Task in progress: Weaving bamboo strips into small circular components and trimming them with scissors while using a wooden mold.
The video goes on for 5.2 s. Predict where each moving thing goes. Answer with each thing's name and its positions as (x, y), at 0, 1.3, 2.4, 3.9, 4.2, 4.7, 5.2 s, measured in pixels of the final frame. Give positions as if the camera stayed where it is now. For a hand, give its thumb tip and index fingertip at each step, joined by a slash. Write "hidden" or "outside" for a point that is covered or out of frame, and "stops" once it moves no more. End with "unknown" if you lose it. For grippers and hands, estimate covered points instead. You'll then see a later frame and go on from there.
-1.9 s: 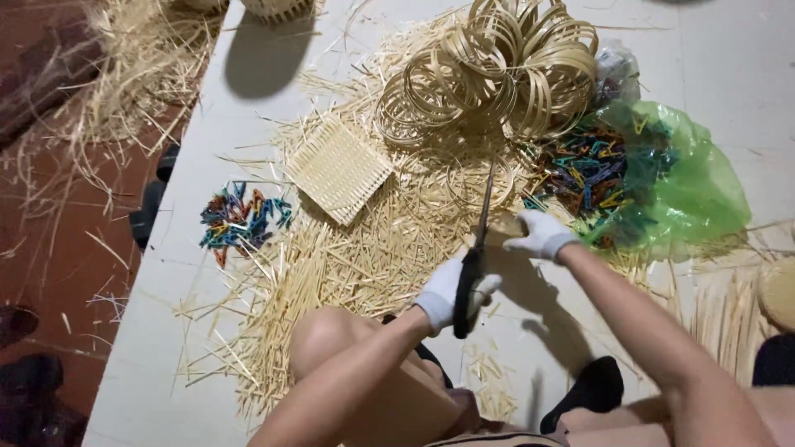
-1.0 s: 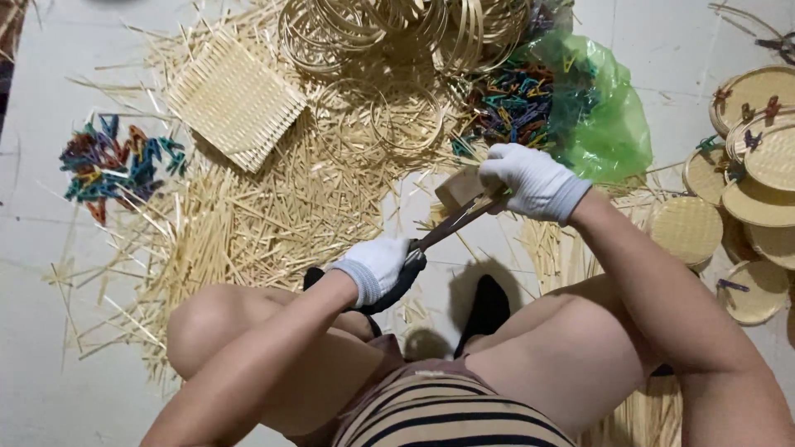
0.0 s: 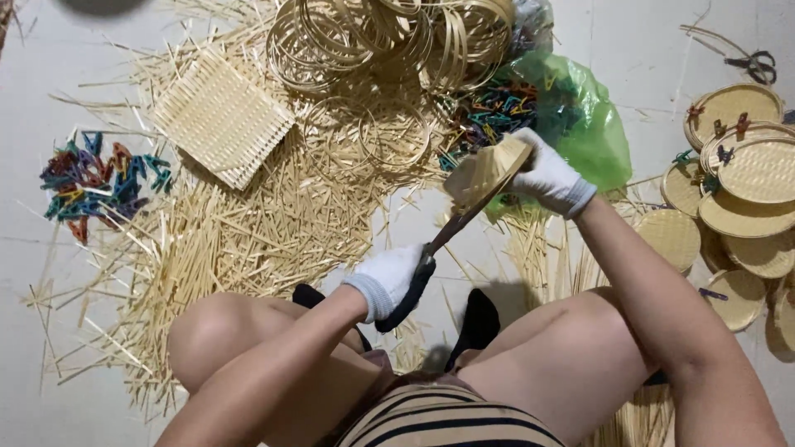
large black-handled scissors: (435, 245) (435, 245) (449, 249) (438, 249) (447, 252) (452, 246) (452, 246)
round wooden mold with block handle: (475, 181) (468, 173) (496, 167) (474, 173) (485, 175) (484, 180) (477, 181)
small round woven bamboo tray: (496, 173) (494, 170) (520, 172) (496, 185) (514, 170) (505, 184) (497, 185)
left hand: (426, 268)/(416, 263) (435, 262)/(422, 265) (435, 269)/(429, 260) (438, 265)/(424, 266) (433, 269)/(423, 265) (436, 263)/(434, 245) (442, 259)/(429, 255)
right hand: (507, 177)/(507, 145) (495, 195)/(495, 139) (532, 182)/(537, 149) (489, 194)/(503, 151) (519, 188)/(526, 121) (508, 204)/(512, 144) (488, 211)/(508, 138)

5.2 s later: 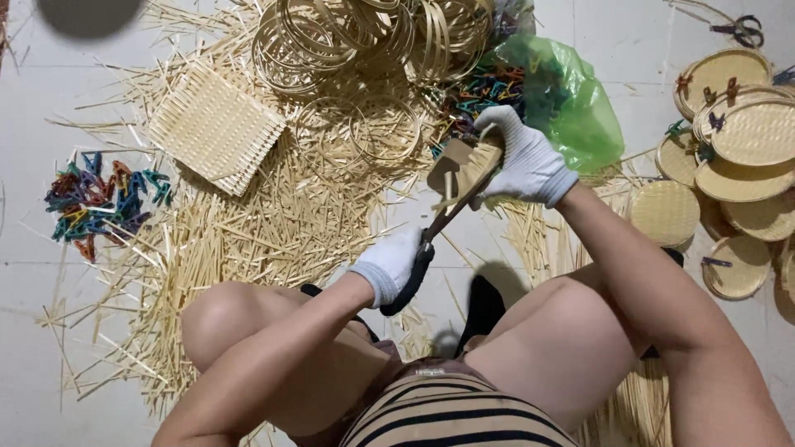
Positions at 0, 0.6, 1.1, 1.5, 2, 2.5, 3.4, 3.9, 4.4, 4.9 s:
large black-handled scissors: (431, 233) (434, 238) (430, 238) (430, 234) (428, 232) (428, 230) (300, 229) (286, 221) stops
round wooden mold with block handle: (457, 169) (475, 166) (467, 159) (458, 158) (460, 169) (473, 157) (480, 166) (413, 191) (410, 161) (417, 231)
small round woven bamboo tray: (477, 171) (504, 158) (493, 159) (477, 171) (478, 178) (491, 170) (492, 181) (437, 212) hidden hidden
left hand: (431, 250)/(419, 247) (426, 272)/(417, 261) (426, 255)/(413, 252) (426, 250)/(412, 252) (424, 249)/(414, 246) (428, 257)/(413, 255) (314, 238)/(288, 243) (395, 176)/(417, 182) (415, 121)/(413, 119) (406, 200)/(409, 198)
right hand: (471, 198)/(484, 124) (516, 171)/(508, 137) (495, 179)/(501, 138) (466, 187)/(486, 134) (487, 184)/(489, 149) (496, 180)/(502, 143) (487, 196)/(496, 154) (469, 231)/(470, 192) (504, 163)/(498, 151) (445, 201)/(441, 205)

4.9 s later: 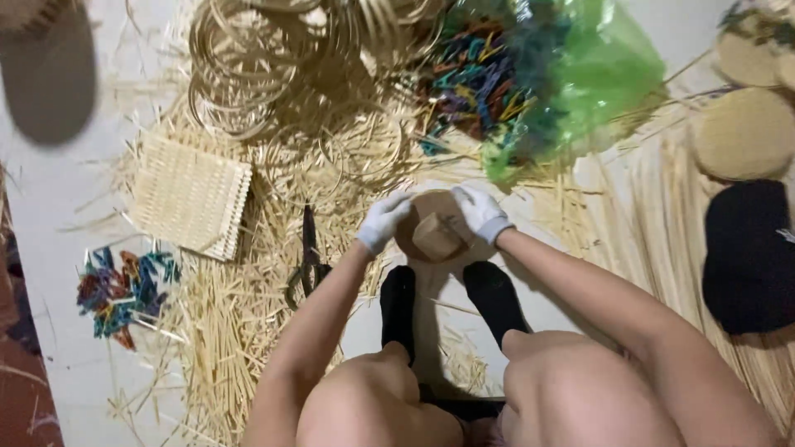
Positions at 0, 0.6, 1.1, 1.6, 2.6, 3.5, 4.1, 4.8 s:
round wooden mold with block handle: (436, 227) (435, 243) (435, 243) (434, 243) (309, 239) (304, 257) stops
left hand: (408, 207)/(414, 198) (410, 204)/(413, 218) (407, 203)/(412, 208) (429, 256)/(443, 239) (338, 233)/(293, 217) (397, 234)/(394, 230) (394, 236)/(388, 232) (406, 228)/(406, 223)
right hand: (455, 193)/(455, 192) (446, 197)/(447, 201) (445, 198)/(443, 204) (444, 210)/(444, 211) (435, 206)/(435, 206) (421, 208)/(423, 208) (461, 223)/(463, 220) (425, 216)/(427, 215)

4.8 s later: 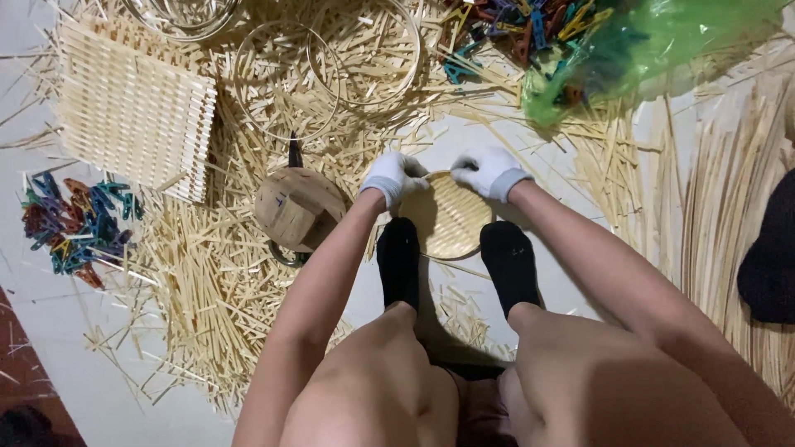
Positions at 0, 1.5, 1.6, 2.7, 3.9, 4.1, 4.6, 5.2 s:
small round woven bamboo tray: (447, 215) (448, 209) (448, 211) (463, 196) (448, 198) (450, 201) (455, 200) (447, 204)
long thin bamboo strip: hidden hidden hidden (696, 163) (524, 126) (520, 129) (477, 156) (492, 175)
left hand: (425, 186)/(425, 178) (418, 175)/(415, 174) (420, 177)/(416, 176) (428, 175)/(423, 170) (411, 186)/(410, 168) (415, 187)/(411, 175) (423, 173)/(414, 170) (427, 170)/(415, 174)
right hand: (452, 176)/(453, 173) (466, 179)/(474, 173) (453, 165)/(458, 164) (676, 176)/(682, 167) (460, 157)/(452, 153) (457, 159)/(447, 155) (461, 163)/(473, 157) (455, 167)/(458, 161)

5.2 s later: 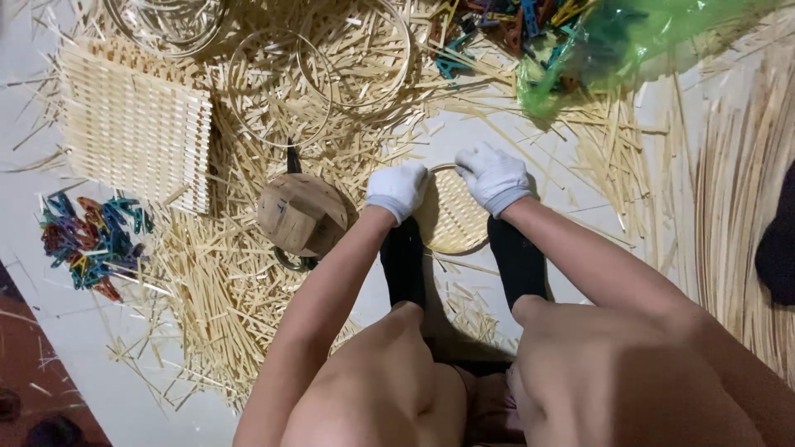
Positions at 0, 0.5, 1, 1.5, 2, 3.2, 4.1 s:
small round woven bamboo tray: (452, 209) (454, 210) (453, 212) (452, 212) (449, 213) (469, 196) (453, 206)
long thin bamboo strip: (497, 178) (502, 189) (497, 185) (484, 179) (475, 178) (488, 153) (450, 165)
red-brown clothespin: hidden hidden (533, 39) (459, 140) (449, 169) (417, 184) (428, 240)
right hand: (458, 171)/(461, 166) (505, 67)/(520, 44) (520, 53)/(538, 19) (455, 156)/(456, 128) (444, 180)/(450, 157) (493, 159)/(497, 153) (457, 172)/(455, 166)

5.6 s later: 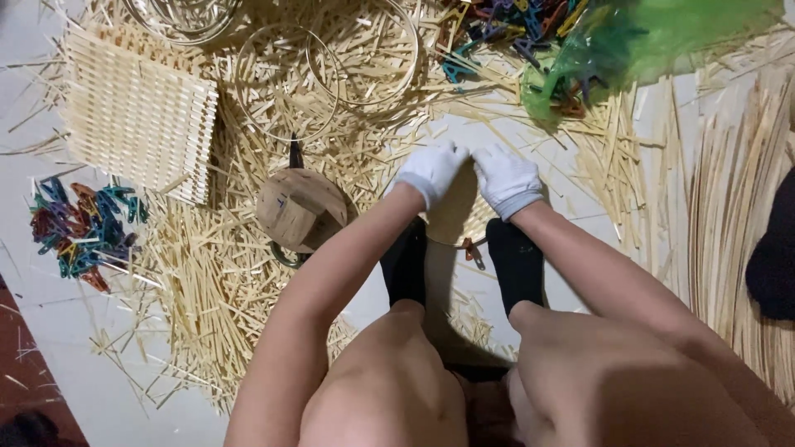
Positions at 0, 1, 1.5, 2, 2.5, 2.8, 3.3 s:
long thin bamboo strip: (453, 246) (455, 157) (465, 245) (453, 167) (456, 163) (460, 164) (462, 168)
red-brown clothespin: (471, 250) hidden hidden hidden hidden hidden (493, 183)
left hand: (448, 160)/(456, 152) (419, 200)/(435, 154) (450, 160)/(455, 151) (425, 185)/(423, 176) (436, 169)/(434, 167) stops
right hand: (476, 166)/(477, 157) (480, 164)/(473, 153) (477, 160)/(484, 145) (469, 170)/(471, 169) (470, 167)/(468, 161) (475, 169)/(480, 159) (480, 192)/(499, 172)

